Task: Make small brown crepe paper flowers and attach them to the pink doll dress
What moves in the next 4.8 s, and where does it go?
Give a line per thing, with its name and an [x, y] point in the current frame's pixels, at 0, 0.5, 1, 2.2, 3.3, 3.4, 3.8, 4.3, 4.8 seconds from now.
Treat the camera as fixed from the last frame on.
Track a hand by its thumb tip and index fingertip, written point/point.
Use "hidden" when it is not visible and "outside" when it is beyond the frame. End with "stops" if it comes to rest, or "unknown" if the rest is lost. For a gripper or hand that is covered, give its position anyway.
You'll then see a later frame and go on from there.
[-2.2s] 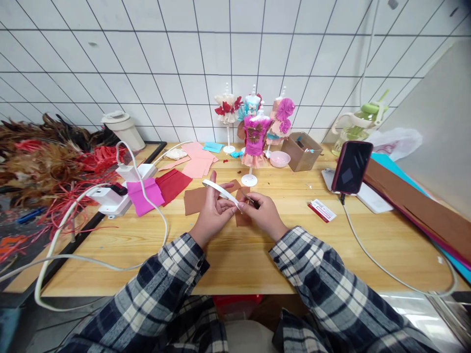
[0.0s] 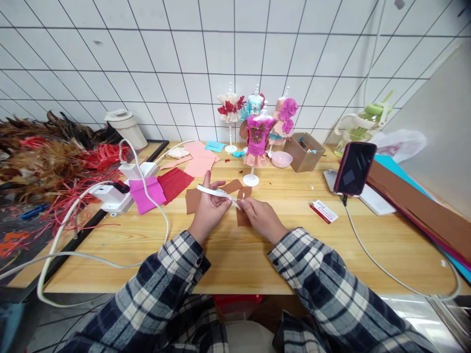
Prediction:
small dark thread snips: [238, 202] [238, 205] [238, 204] [235, 201] [252, 201] [254, 200] [239, 198] [237, 200] [237, 203]
right hand: [242, 202]/[242, 212] [239, 203]/[241, 211] [239, 203]/[241, 212] [238, 203]/[241, 208] [243, 202]/[242, 202] [245, 200]/[244, 199] [244, 201]/[241, 207] [240, 204]/[240, 210] [239, 205]/[241, 210]

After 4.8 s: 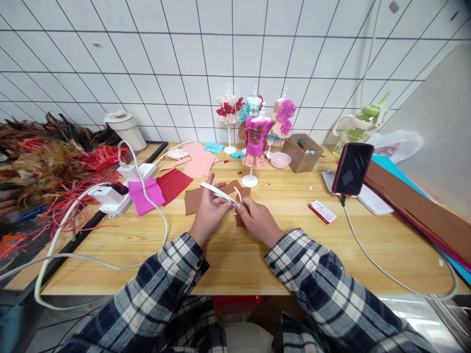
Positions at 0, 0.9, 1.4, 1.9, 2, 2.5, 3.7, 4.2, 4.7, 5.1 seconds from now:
white double-sided tape roll: [217, 191] [219, 192] [215, 190] [210, 187] [209, 186] [213, 189] [211, 197] [214, 195] stops
small dark thread snips: [235, 204] [244, 205] [235, 201] [235, 201] [247, 201] [237, 202] [235, 203] stops
left hand: [235, 202]/[215, 173] [238, 205]/[217, 173] [229, 195]/[213, 172] [227, 196]/[205, 170] [224, 195]/[203, 170] [228, 198]/[208, 171] [232, 200]/[213, 173] [232, 202]/[213, 174] stops

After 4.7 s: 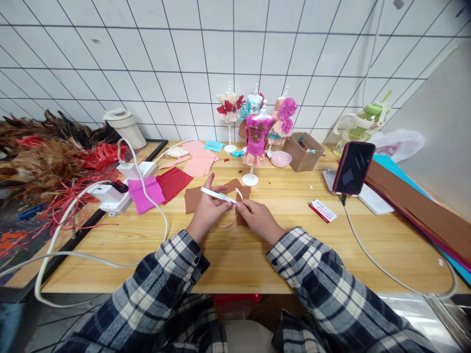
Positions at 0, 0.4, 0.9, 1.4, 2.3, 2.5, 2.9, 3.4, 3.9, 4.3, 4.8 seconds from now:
left hand: [233, 203]/[214, 174] [234, 203]/[215, 174] [232, 200]/[219, 176] [230, 199]/[221, 182] [231, 202]/[216, 177] [230, 201]/[214, 175] [232, 203]/[215, 172] [237, 206]/[211, 172] [238, 206]/[208, 172] [236, 205]/[214, 173] [231, 200]/[214, 175]

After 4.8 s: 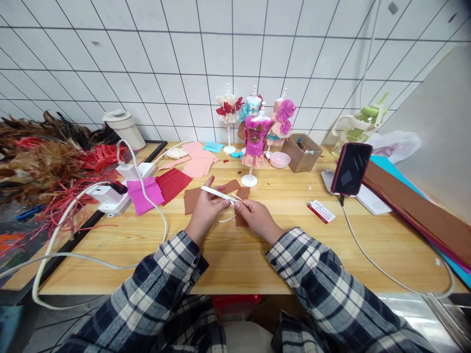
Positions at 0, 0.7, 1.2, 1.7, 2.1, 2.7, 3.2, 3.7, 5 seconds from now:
white double-sided tape roll: [217, 193] [213, 192] [218, 195] [217, 195] [217, 195] [216, 192] [214, 192] [205, 188] [213, 191]
left hand: [230, 201]/[213, 176] [229, 200]/[204, 173] [237, 206]/[209, 174] [237, 207]/[207, 175] [237, 207]/[207, 175] [230, 201]/[213, 174] [231, 201]/[208, 172] [224, 194]/[192, 169] [231, 201]/[205, 171]

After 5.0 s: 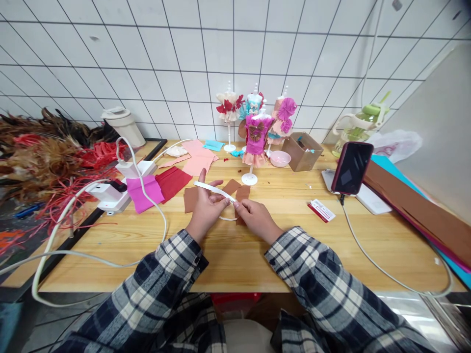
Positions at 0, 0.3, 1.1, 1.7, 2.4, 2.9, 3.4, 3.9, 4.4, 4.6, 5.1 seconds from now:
white double-sided tape roll: [213, 189] [202, 186] [192, 181] [151, 179] [184, 186] [215, 202] [241, 197] [243, 197] [238, 193] [232, 190] [228, 189]
small dark thread snips: [233, 203] [235, 201] [236, 205] [245, 203] [226, 179] [249, 199] [253, 194] [254, 191] [252, 195] [251, 196] [250, 200]
small brown crepe paper piece: [241, 208] [241, 208] [241, 208] [260, 195] [247, 186] [235, 178] stops
small brown crepe paper piece: [230, 186] [230, 186] [230, 186] [236, 196] [217, 187] stops
left hand: [231, 200]/[205, 169] [224, 194]/[193, 165] [187, 181]/[181, 158] [134, 182]/[137, 156] [186, 190]/[181, 160] [226, 219]/[231, 181] [240, 216]/[245, 191] [243, 208]/[243, 194] [240, 198]/[240, 189] [234, 187]/[229, 187] [232, 185]/[230, 183]
right hand: [235, 204]/[242, 217] [237, 201]/[241, 211] [230, 211]/[229, 198] [249, 207]/[248, 204] [232, 187]/[223, 174] [237, 202]/[235, 201] [242, 198]/[242, 199] [245, 194]/[243, 191] [240, 201]/[241, 193] [243, 197]/[243, 194] [238, 203]/[237, 204]

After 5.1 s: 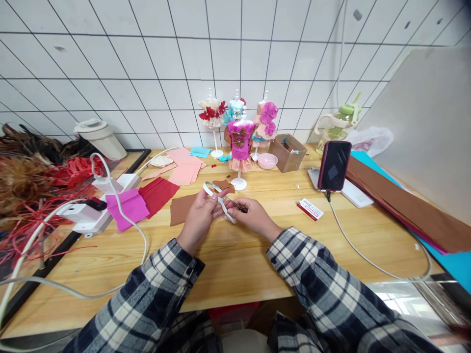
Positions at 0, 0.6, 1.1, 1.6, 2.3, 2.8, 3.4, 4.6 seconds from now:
white double-sided tape roll: [216, 198] [215, 194] [214, 193] [209, 191] [212, 189] [197, 186] [230, 200] [220, 196]
small dark thread snips: [240, 207] [240, 206] [244, 198] [243, 204] [238, 203] [257, 185] [250, 197] [252, 186]
left hand: [220, 194]/[218, 191] [230, 210]/[216, 183] [227, 208]/[210, 175] [223, 207]/[205, 174] [220, 209]/[210, 173] [215, 202]/[194, 169] [237, 219]/[222, 180] [233, 208]/[216, 180]
right hand: [228, 212]/[227, 212] [231, 210]/[233, 211] [239, 199]/[234, 195] [229, 211]/[229, 203] [231, 208]/[231, 206] [251, 189]/[247, 183] [236, 200]/[235, 198] [253, 190]/[244, 192]

